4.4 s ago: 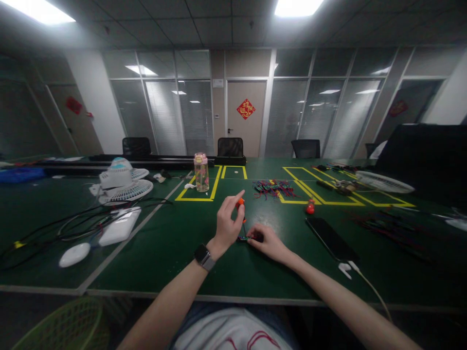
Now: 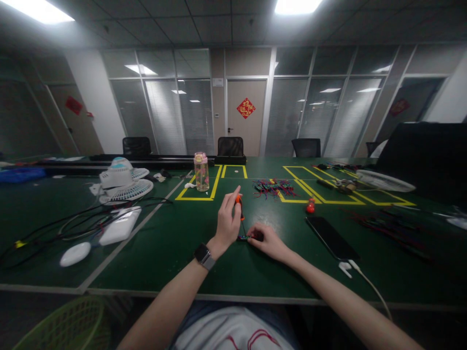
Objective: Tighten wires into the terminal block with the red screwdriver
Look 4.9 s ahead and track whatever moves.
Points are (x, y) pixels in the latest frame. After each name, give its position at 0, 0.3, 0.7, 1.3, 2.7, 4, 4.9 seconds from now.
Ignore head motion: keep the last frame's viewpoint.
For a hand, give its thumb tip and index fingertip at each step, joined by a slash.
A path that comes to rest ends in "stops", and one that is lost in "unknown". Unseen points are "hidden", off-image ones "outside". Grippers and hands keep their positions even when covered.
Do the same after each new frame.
left hand: (238, 203)/(241, 187) (247, 206)/(244, 192) (244, 204)/(244, 191) (247, 205)/(245, 191) (246, 208)/(247, 194) (249, 217)/(257, 204) (239, 196)/(239, 190)

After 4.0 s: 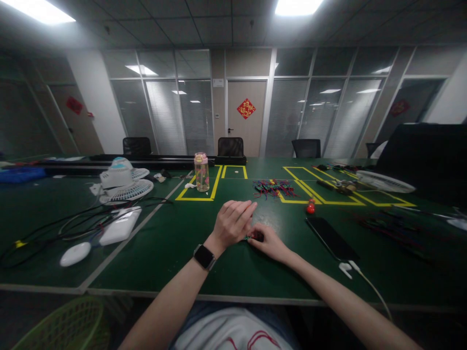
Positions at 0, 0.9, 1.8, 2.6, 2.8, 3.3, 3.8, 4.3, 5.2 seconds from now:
red-handled screwdriver: hidden (240, 213) (252, 219) (244, 217) stops
left hand: (249, 218)/(257, 205) (239, 197)/(240, 191) (251, 219)/(260, 205) (246, 208)/(248, 198) (242, 204)/(247, 195) (240, 202)/(246, 190) (239, 203)/(247, 191) (238, 203)/(245, 191) (243, 204)/(246, 192)

